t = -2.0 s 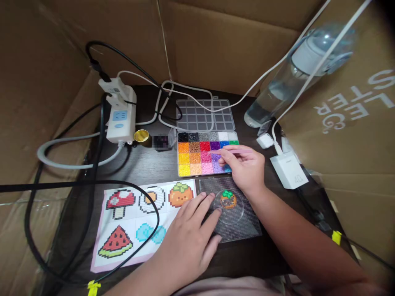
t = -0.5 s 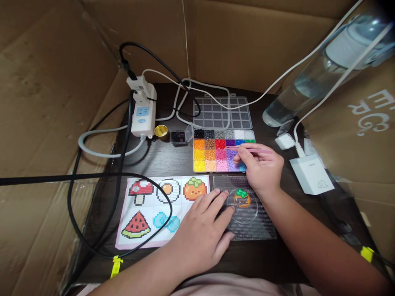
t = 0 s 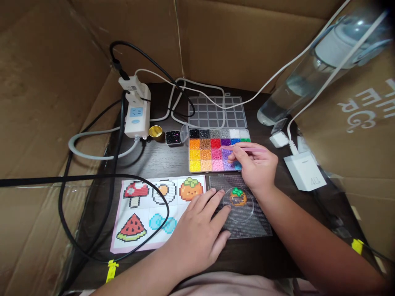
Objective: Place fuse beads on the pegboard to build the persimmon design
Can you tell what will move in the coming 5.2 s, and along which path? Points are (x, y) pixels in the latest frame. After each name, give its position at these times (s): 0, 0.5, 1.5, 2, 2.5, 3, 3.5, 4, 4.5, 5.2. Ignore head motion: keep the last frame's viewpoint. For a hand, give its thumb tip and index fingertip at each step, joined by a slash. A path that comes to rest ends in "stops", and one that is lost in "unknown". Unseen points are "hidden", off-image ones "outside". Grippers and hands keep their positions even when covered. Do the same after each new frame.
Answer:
pink tweezers: (243, 148) (242, 149) (235, 162) (235, 166) (235, 167) (242, 167) (236, 168) (235, 162) stops
right hand: (233, 145)/(232, 148) (231, 146)/(231, 146) (225, 159)/(226, 158) (222, 163)/(220, 162) (222, 164)/(221, 163) (228, 162)/(231, 165) (223, 164)/(224, 169) (222, 164)/(220, 162) stops

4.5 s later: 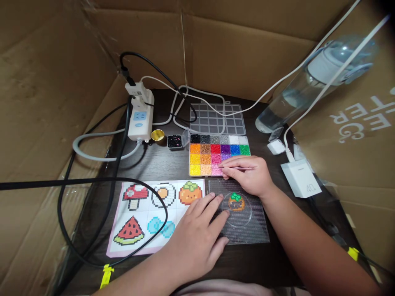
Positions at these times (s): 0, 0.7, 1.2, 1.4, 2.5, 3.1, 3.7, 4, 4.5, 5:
pink tweezers: (234, 167) (232, 168) (237, 163) (240, 160) (271, 151) (259, 153) (233, 151) (213, 153) stops
right hand: (222, 169)/(220, 170) (221, 169)/(219, 170) (227, 163)/(225, 164) (234, 159)/(232, 158) (286, 137)/(267, 147) (265, 143)/(256, 149) (222, 149)/(219, 153) (205, 150)/(204, 152) stops

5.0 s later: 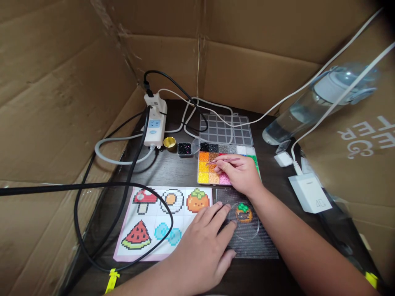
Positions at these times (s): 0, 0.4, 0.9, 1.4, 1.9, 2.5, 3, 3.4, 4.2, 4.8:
pink tweezers: (223, 161) (223, 161) (230, 157) (230, 159) (225, 161) (225, 161) (225, 162) (225, 162) (234, 160) (286, 222)
left hand: (233, 252)/(237, 225) (232, 251)/(238, 226) (231, 245)/(238, 223) (231, 246)/(238, 224) (233, 251)/(238, 224) (233, 252)/(237, 225) (232, 251)/(237, 225) (232, 252)/(237, 226) (231, 249)/(238, 224) (234, 243)/(238, 222)
right hand: (215, 159)/(214, 161) (217, 158)/(216, 160) (225, 154)/(223, 155) (223, 156)/(220, 157) (220, 158)/(218, 165) (217, 161)/(216, 162) (217, 161)/(216, 163) (216, 162)/(215, 162) (224, 157)/(222, 159) (277, 220)/(272, 216)

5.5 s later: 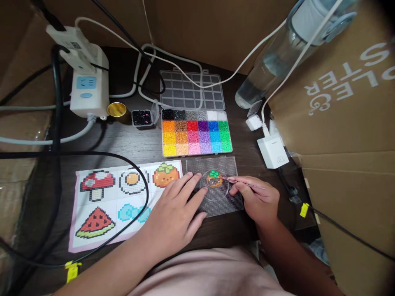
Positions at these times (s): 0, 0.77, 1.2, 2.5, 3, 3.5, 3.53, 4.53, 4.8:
pink tweezers: (244, 182) (245, 182) (244, 182) (245, 182) (262, 172) (261, 171) (261, 171) (247, 182) (250, 188)
right hand: (236, 182)/(231, 179) (238, 181)/(233, 178) (236, 181)/(231, 179) (237, 182)/(232, 179) (267, 171)/(263, 168) (260, 172)/(260, 168) (260, 173)/(260, 168) (234, 181)/(236, 178) (238, 183)/(239, 184)

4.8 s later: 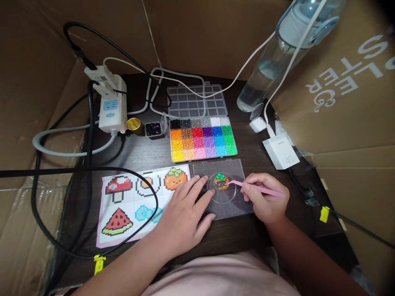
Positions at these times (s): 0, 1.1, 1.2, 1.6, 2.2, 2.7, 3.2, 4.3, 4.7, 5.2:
pink tweezers: (256, 188) (231, 151) (211, 146) (194, 141) (192, 142) (193, 143) stops
right hand: (244, 184)/(244, 185) (216, 153)/(215, 151) (196, 148)/(193, 149) (184, 142)/(180, 143) (183, 144)/(180, 144) (184, 144)/(180, 145) (185, 145)/(180, 146) (185, 145)/(180, 145) (185, 146)/(182, 147) (186, 146)/(182, 148)

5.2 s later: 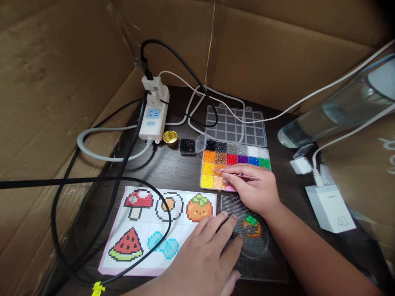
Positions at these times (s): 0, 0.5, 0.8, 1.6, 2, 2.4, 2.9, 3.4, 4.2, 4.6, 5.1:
pink tweezers: (237, 174) (246, 174) (303, 201) (301, 249) (299, 248) (299, 247) (298, 247) (299, 246) (300, 245) (300, 244) (305, 247)
left hand: (241, 273)/(242, 240) (240, 272)/(244, 241) (233, 265)/(244, 239) (237, 261)/(245, 236) (238, 260)/(245, 236) (238, 261)/(245, 237) (237, 261)/(245, 237) (237, 268)/(245, 241) (236, 267)/(246, 240) (236, 266)/(245, 240) (237, 263)/(245, 238)
right hand: (226, 174)/(221, 175) (231, 173)/(228, 173) (273, 193)/(272, 196) (284, 238)/(283, 240) (282, 238)/(280, 238) (282, 239)/(280, 239) (284, 239)/(281, 236) (285, 240)/(285, 234) (285, 239)/(285, 234) (286, 240)/(285, 234) (289, 238)/(289, 234)

